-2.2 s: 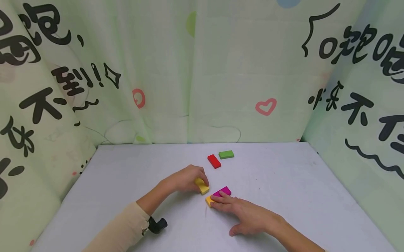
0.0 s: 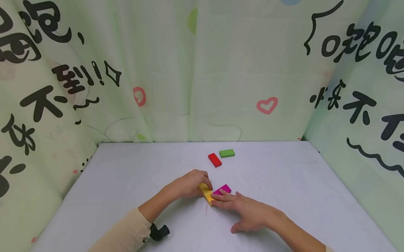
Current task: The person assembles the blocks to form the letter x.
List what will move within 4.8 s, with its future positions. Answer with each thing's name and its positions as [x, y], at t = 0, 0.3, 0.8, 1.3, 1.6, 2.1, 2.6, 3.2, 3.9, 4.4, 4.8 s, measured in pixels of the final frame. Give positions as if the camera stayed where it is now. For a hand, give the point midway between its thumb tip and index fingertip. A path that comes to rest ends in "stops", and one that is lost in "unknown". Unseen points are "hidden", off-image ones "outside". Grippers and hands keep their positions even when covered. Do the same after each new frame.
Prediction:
left hand: [214, 192] [214, 193] [214, 193] [213, 193] [212, 193] [210, 194] [213, 201] [214, 207] [213, 212] stops
right hand: [226, 214] [227, 213] [227, 213] [227, 212] [227, 212] [227, 209] [227, 198] [228, 187] [226, 180] [228, 179] [228, 173]

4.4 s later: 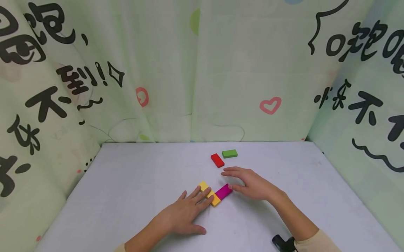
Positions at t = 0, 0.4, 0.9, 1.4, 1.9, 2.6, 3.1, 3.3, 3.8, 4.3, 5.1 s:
right hand: [230, 180] [231, 174] [230, 164] [228, 161] [226, 160] [221, 159] stops

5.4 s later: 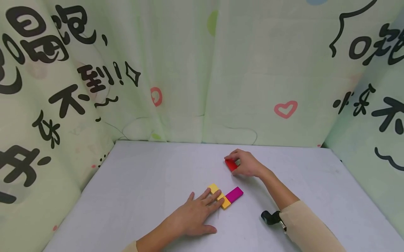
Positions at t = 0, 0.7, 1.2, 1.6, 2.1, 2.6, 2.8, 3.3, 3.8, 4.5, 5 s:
red rectangular block: [231, 165] [234, 171] [236, 177] [238, 181] [239, 187] [239, 193] [239, 195] [239, 201] [238, 207] [237, 212] [236, 216]
right hand: [233, 165] [236, 169] [237, 176] [238, 181] [239, 187] [240, 192] [240, 193] [240, 200] [239, 205] [237, 212] [237, 215]

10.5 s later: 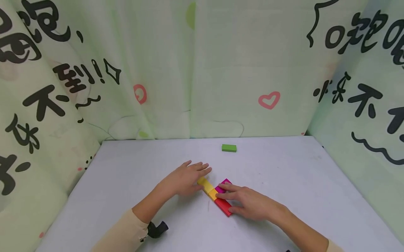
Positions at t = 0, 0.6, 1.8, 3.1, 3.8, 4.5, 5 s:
green rectangular block: [229, 148] [229, 148] [229, 148] [230, 148] [228, 148] [223, 150] [220, 155]
left hand: [213, 178] [212, 159] [227, 146] [235, 147] [234, 148] [229, 151] [227, 156]

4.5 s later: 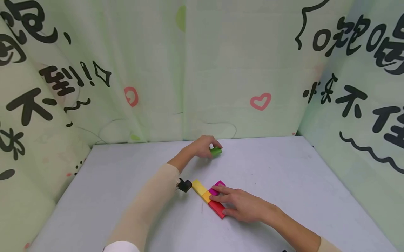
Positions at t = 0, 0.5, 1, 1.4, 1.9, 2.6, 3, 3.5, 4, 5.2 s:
green rectangular block: [216, 152] [213, 156] [210, 161] [207, 166] [204, 174] [198, 188] [195, 196] [196, 204] [197, 206] [198, 206]
left hand: [222, 152] [220, 157] [218, 162] [215, 168] [213, 174] [207, 189] [205, 197] [206, 205] [207, 208] [208, 208]

